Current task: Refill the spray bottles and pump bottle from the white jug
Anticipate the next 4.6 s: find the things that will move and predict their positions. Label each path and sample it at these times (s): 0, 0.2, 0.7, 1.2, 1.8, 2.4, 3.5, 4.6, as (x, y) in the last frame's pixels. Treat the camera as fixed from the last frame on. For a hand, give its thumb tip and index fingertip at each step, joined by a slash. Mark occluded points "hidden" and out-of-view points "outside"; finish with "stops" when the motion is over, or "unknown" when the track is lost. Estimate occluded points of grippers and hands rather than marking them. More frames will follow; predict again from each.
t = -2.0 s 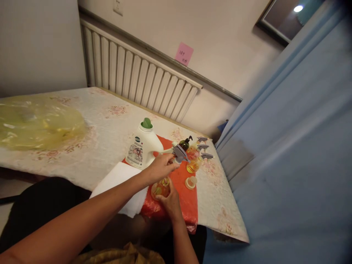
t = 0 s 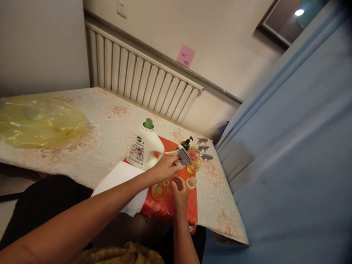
clear yellow spray bottle: (160, 190) (161, 189) (161, 190) (164, 166) (168, 134) (160, 125) (159, 123) (157, 120)
grey trigger spray head: (184, 155) (174, 150) (132, 155) (115, 170) (111, 172) stops
left hand: (181, 167)/(179, 168) (175, 162)/(175, 161) (137, 161)/(140, 159) (116, 175)/(121, 170) (109, 179)/(111, 180) (109, 179)/(114, 177) stops
right hand: (172, 183)/(174, 176) (164, 193)/(173, 179) (156, 195)/(168, 181) unknown

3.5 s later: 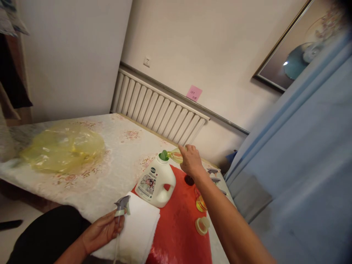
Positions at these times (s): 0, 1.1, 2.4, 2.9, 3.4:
clear yellow spray bottle: (177, 155) (176, 154) (173, 152) (174, 154) (183, 189)
grey trigger spray head: (122, 205) (122, 204) (122, 205) (123, 204) (140, 184)
left hand: (119, 214)/(123, 212) (118, 215)/(123, 212) (119, 216)/(123, 213) (120, 215)/(123, 213) (140, 193)/(143, 191)
right hand: (185, 160)/(179, 148) (184, 157)/(178, 147) (180, 152)/(174, 143) (182, 157)/(176, 146) (180, 196)/(186, 178)

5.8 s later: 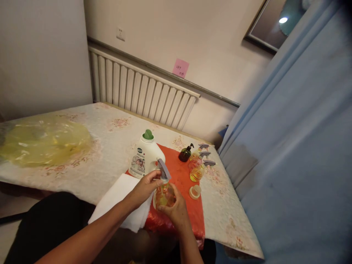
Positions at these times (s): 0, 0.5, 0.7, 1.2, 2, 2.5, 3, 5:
clear yellow spray bottle: (165, 197) (165, 198) (164, 199) (164, 200) (166, 200) (165, 200) (166, 200) (173, 183)
grey trigger spray head: (164, 171) (163, 175) (164, 175) (163, 174) (164, 176) (165, 176) (168, 176) (172, 161)
left hand: (165, 181)/(167, 177) (163, 184)/(165, 183) (162, 185)/(164, 183) (165, 184)/(164, 185) (162, 185)/(166, 180) (166, 187)/(166, 182) (168, 185)/(172, 176) (140, 185)/(141, 186)
right hand: (161, 206)/(169, 182) (160, 207)/(168, 185) (159, 208)/(167, 185) (159, 208)/(168, 185) (161, 208)/(170, 187) (160, 208)/(169, 186) (161, 209)/(170, 187) (168, 190)/(177, 174)

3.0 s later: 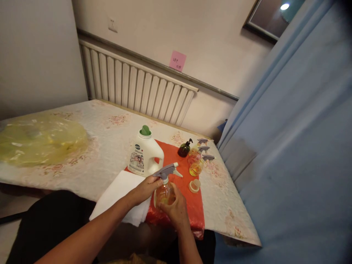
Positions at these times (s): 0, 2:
clear yellow spray bottle: (165, 195) (172, 179)
grey trigger spray head: (166, 172) (171, 156)
left hand: (166, 180)/(170, 172) (139, 181)/(140, 183)
right hand: (161, 204)/(169, 182) (167, 185)/(176, 170)

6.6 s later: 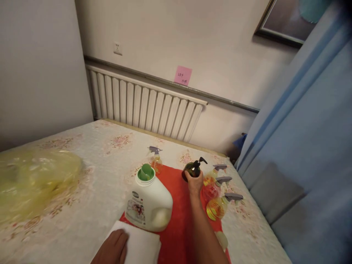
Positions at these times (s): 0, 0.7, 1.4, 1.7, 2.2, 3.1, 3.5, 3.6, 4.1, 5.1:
dark green pump bottle: (191, 172) (183, 256) outside outside outside outside outside outside outside (194, 243)
black pump head with tube: (200, 162) (188, 231) (193, 250) (190, 245) (189, 247) (188, 232) (194, 239) (196, 248) (166, 220) (136, 235)
left hand: (126, 244)/(129, 236) (125, 241)/(127, 244) outside/(196, 251) (192, 262)/(189, 254) outside/(193, 256) (194, 250)/(194, 230) (195, 258)/(196, 255) (195, 258)/(195, 257) (174, 229)/(173, 218) (134, 232)/(142, 228)
right hand: (186, 170)/(196, 169) outside/(189, 239) outside/(188, 245) outside/(187, 249) outside/(187, 247) outside/(188, 250) outside/(188, 249) outside/(188, 250) outside/(187, 249) (188, 255)/(200, 225)

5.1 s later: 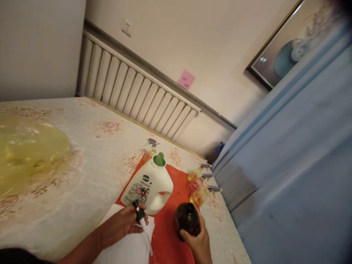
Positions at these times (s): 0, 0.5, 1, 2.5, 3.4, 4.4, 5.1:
dark green pump bottle: (188, 220) (184, 169) (177, 160) (178, 157) (175, 152) (171, 153) (185, 179)
right hand: (183, 229)/(192, 207) (182, 178)/(187, 157) (180, 169)/(178, 149) (184, 164)/(178, 146) (182, 157)/(172, 142) (178, 155)/(168, 144) (183, 189)/(188, 168)

